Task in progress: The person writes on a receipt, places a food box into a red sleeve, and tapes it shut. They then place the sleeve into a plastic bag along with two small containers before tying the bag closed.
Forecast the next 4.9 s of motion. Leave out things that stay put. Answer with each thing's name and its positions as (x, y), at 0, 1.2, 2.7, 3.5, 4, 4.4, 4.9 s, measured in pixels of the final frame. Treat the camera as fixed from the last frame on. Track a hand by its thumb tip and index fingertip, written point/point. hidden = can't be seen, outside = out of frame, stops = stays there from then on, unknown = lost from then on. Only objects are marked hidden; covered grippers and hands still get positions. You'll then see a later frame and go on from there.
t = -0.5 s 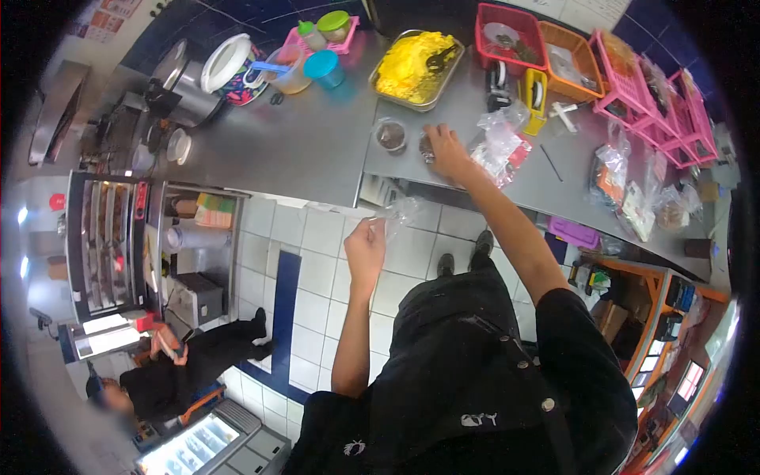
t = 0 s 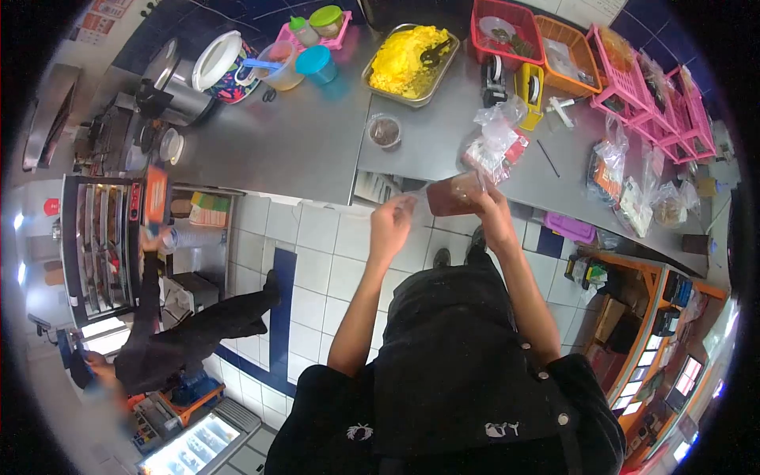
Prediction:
lidded plastic cup of brown drink: (454, 195) (436, 254) (437, 189) hidden outside (558, 2) (544, 66)
clear plastic carrier bag: (418, 203) (434, 246) (439, 177) hidden hidden outside (533, 0)
left hand: (412, 201)/(413, 199) (413, 240)/(413, 230) (408, 190)/(421, 162) unknown
right hand: (471, 191)/(463, 182) (447, 240)/(453, 228) (456, 155)/(471, 154) unknown

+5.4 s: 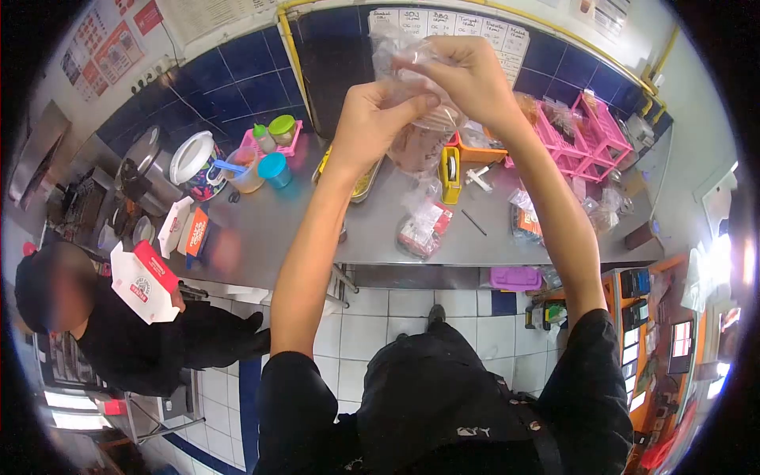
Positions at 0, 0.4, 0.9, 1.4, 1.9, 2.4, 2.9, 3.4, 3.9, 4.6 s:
lidded plastic cup of brown drink: (422, 139) (427, 160) (408, 147) (397, 154) (386, 151) (382, 170) (407, 208) (386, 206) (375, 209) (362, 179)
clear plastic carrier bag: (416, 109) (429, 120) (389, 97) (408, 110) (391, 124) (391, 149) (398, 171) (390, 187) (375, 195) (360, 159)
left hand: (432, 104)/(435, 96) (444, 116)/(445, 121) (359, 73)/(387, 86) (409, 50)/(403, 78) (362, 122)/(381, 119) (373, 141)/(386, 123) (361, 138)/(374, 125) (353, 147)/(363, 146) (329, 180)/(336, 186) (313, 140)/(324, 142)
right hand: (414, 64)/(396, 56) (410, 47)/(404, 48) (401, 112)/(407, 71) (400, 160)/(390, 117) (381, 107)/(372, 111) (378, 136)/(382, 129) (390, 109)/(387, 131) (409, 154)/(402, 155) (411, 127)/(402, 142) (392, 75)/(381, 86)

